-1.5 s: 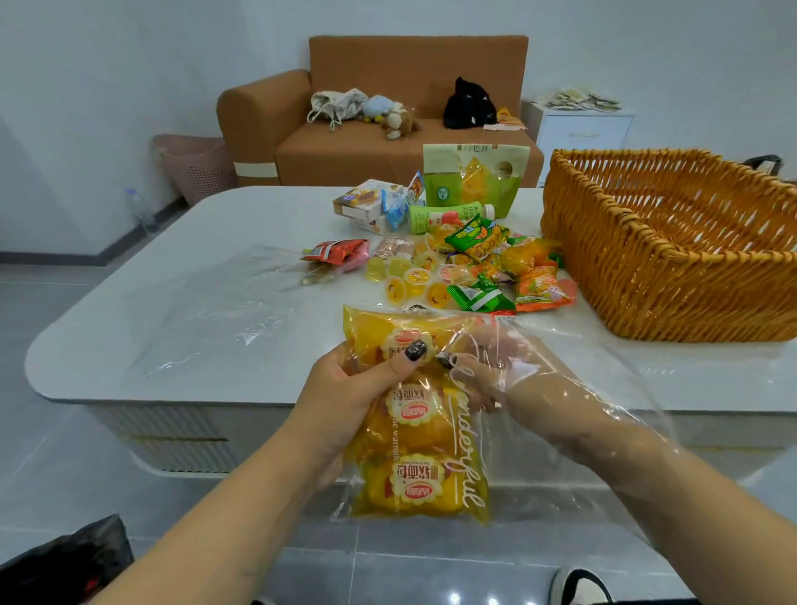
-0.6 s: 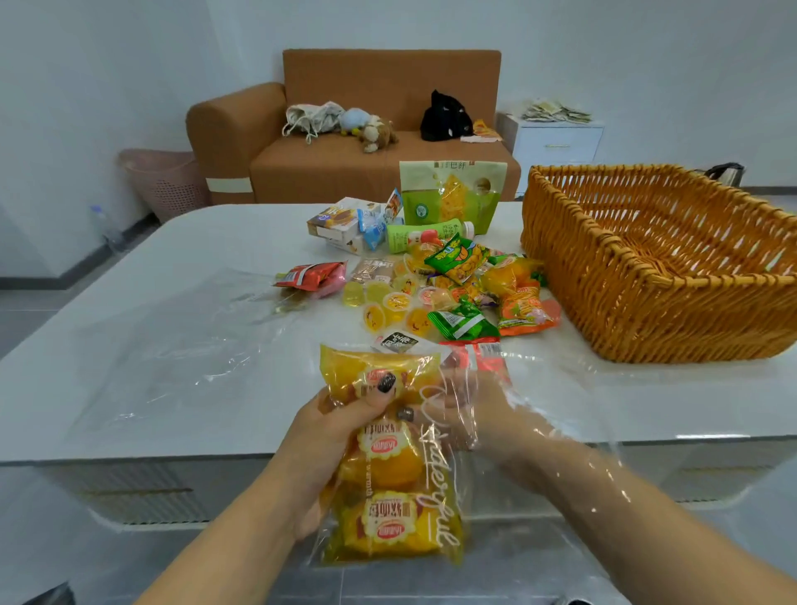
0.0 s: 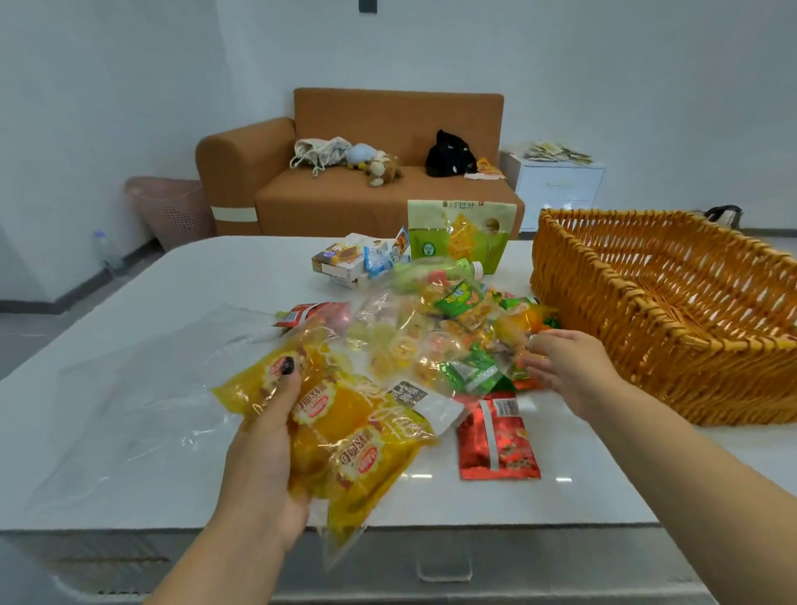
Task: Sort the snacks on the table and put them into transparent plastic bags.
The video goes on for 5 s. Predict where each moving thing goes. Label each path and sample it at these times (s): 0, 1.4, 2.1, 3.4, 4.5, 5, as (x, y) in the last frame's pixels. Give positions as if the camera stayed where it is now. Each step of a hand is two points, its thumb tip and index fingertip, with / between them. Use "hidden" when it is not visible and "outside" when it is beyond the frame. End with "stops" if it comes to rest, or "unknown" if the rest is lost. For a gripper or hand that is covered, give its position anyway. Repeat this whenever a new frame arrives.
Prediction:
clear plastic bag with white lettering: (361, 399) (407, 466) (413, 476) (474, 474) (376, 338) (334, 320)
yellow wrapped bread bun: (271, 377) (299, 404) (313, 403) (374, 424) (268, 349) (238, 328)
yellow wrapped bread bun: (521, 324) (565, 471) (549, 478) (484, 448) (382, 320) (344, 299)
left hand: (305, 367)/(318, 368) (315, 428)/(335, 407) (327, 428)/(342, 411) (390, 468)/(396, 453) (290, 363)/(314, 350) (258, 338)/(279, 331)
right hand: (527, 340)/(531, 338) (626, 551)/(587, 505) (615, 522)/(588, 495) (495, 473)/(484, 415) (508, 362)/(491, 347) (418, 306)/(429, 277)

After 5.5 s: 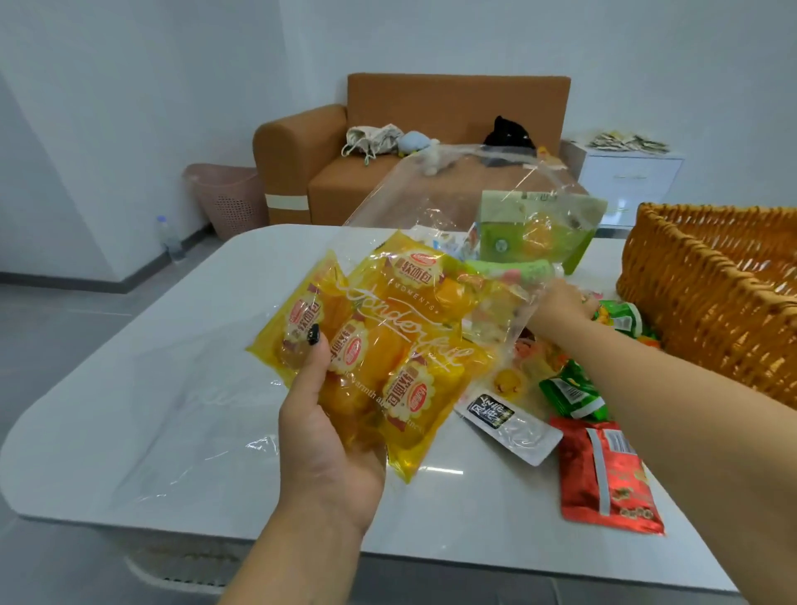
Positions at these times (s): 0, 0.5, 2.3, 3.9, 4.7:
clear plastic bag with white lettering: (411, 306) (458, 383) outside (580, 491) (550, 543)
yellow wrapped bread bun: (300, 322) (323, 369) (411, 468) hidden hidden
yellow wrapped bread bun: (421, 277) (479, 349) hidden hidden hidden
yellow wrapped bread bun: hidden (647, 353) outside hidden hidden
left hand: (327, 332)/(345, 317) (354, 393)/(378, 375) (437, 549)/(451, 503) (497, 438)/(553, 452) (473, 443)/(479, 420)
right hand: (522, 305)/(527, 300) (642, 396)/(638, 381) (584, 586)/(597, 530) (679, 433)/(622, 397) (681, 451)/(640, 435)

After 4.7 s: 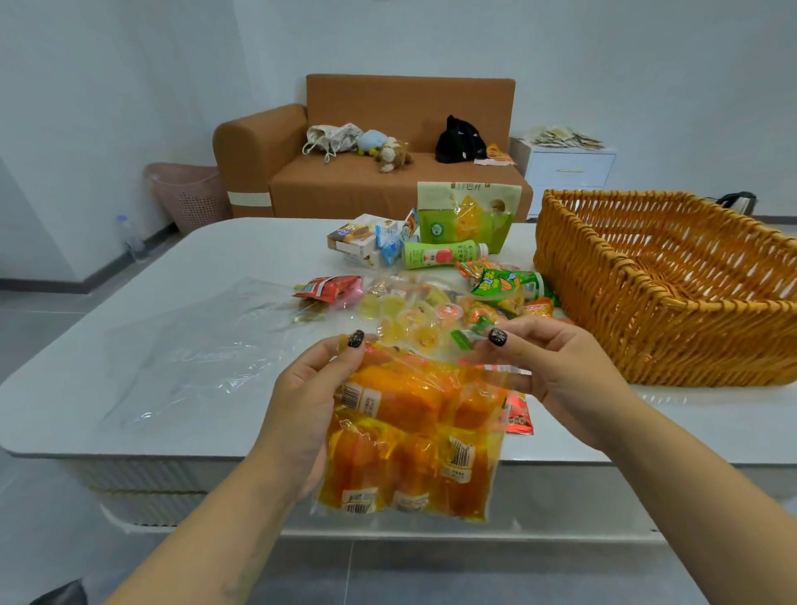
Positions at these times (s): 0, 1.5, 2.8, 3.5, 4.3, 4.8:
clear plastic bag with white lettering: (417, 412) (460, 416) (435, 429) (439, 445) (420, 387) (423, 396)
left hand: (363, 348)/(375, 339) (368, 354)/(384, 357) (401, 364)/(370, 341) (386, 373)/(387, 358) (341, 315)/(366, 314) (349, 311)/(370, 315)
right hand: (497, 342)/(483, 341) (533, 345)/(519, 342) (423, 396)/(437, 327) (502, 411)/(491, 401) (491, 338)/(474, 319) (493, 353)/(475, 337)

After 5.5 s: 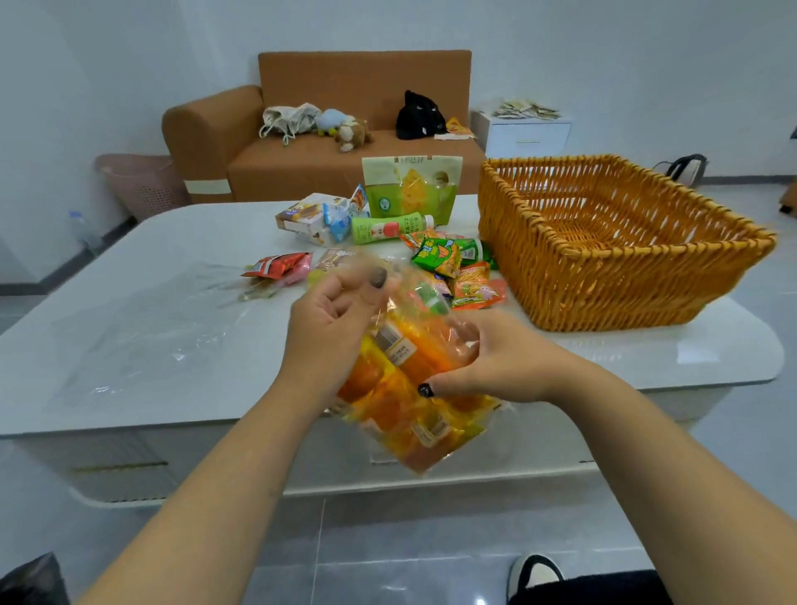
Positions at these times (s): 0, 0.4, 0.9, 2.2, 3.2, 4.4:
clear plastic bag with white lettering: (408, 374) (478, 287) (570, 131) (548, 206) stops
clear plastic bag with white lettering: (156, 337) (156, 337) (156, 337) (156, 337) (156, 337) (167, 299)
left hand: (382, 274)/(383, 277) (407, 302)/(400, 273) (396, 310)/(396, 289) (398, 318)/(409, 300) (403, 316)/(409, 298) (210, 279)/(193, 235)
right hand: (419, 386)/(417, 346) (482, 280)/(509, 269) (563, 155)/(612, 124) (536, 204)/(555, 197) (463, 277)/(468, 240) (304, 348)/(309, 344)

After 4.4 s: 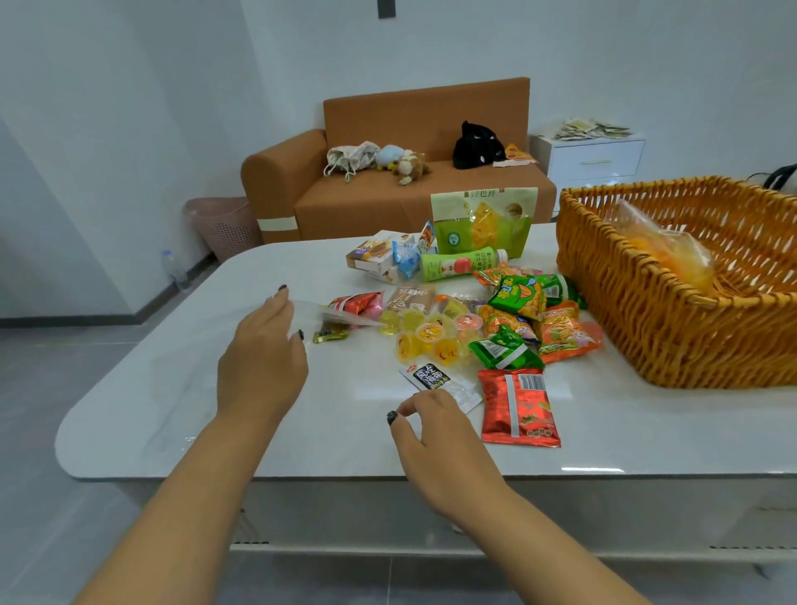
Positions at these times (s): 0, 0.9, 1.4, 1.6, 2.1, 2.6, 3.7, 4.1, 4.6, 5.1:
clear plastic bag with white lettering: (255, 349) (413, 303) (447, 518) (486, 567) (474, 579) (495, 575) (442, 355) (489, 384) (552, 520) (562, 550)
left hand: (296, 330)/(282, 286) (309, 399)/(300, 389) (425, 443)/(412, 388) (469, 525)/(470, 446) (461, 527)/(469, 470) (464, 538)/(458, 512) (351, 411)/(340, 387) (345, 411)/(366, 385) (362, 377)/(438, 413) outside/(441, 445)
right hand: (392, 408)/(394, 400) (522, 407)/(527, 409) (528, 439)/(504, 432) (513, 460)/(487, 468) (522, 485)/(495, 507) (540, 482)/(511, 505) (533, 377)/(517, 364) (533, 393)/(483, 384) (430, 496)/(407, 436) (447, 503)/(433, 483)

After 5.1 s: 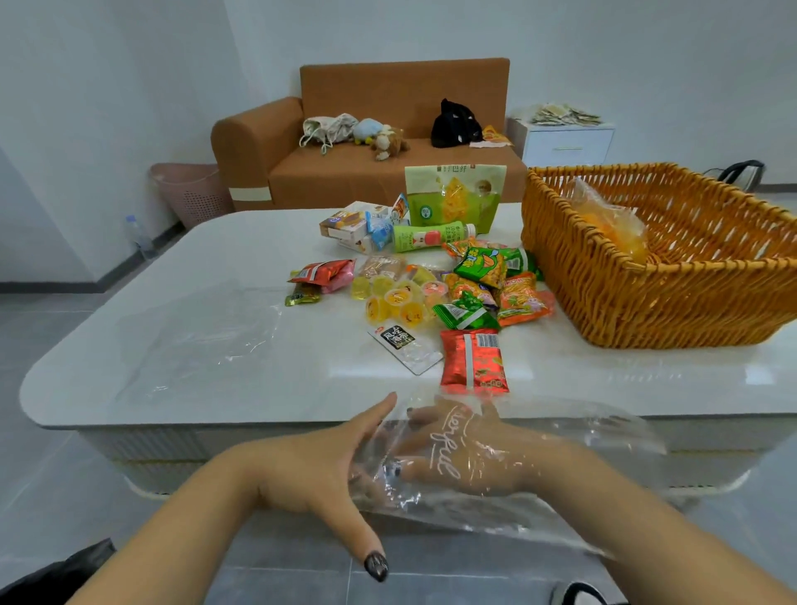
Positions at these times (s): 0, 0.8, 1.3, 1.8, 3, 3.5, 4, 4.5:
clear plastic bag with white lettering: (498, 468) (461, 433) (434, 423) (326, 332) (315, 283) (329, 277) (425, 368) (500, 457)
handful of yellow jelly cups: (396, 307) (396, 307) (396, 307) (396, 307) (384, 307) (442, 251) (492, 353) (443, 442)
left hand: (387, 558)/(400, 387) (366, 517)/(361, 463) (349, 479)/(356, 423) (284, 423)/(261, 379) (310, 375)/(277, 362) (296, 365)/(263, 341) (348, 409)/(323, 322) (383, 392)/(420, 418)
right hand: (402, 433)/(392, 421) (366, 463)/(342, 475) (374, 435)/(359, 426) (373, 356)/(349, 350) (372, 313)/(391, 282) (421, 220)/(416, 230) (459, 319)/(438, 347) (409, 403)/(417, 437)

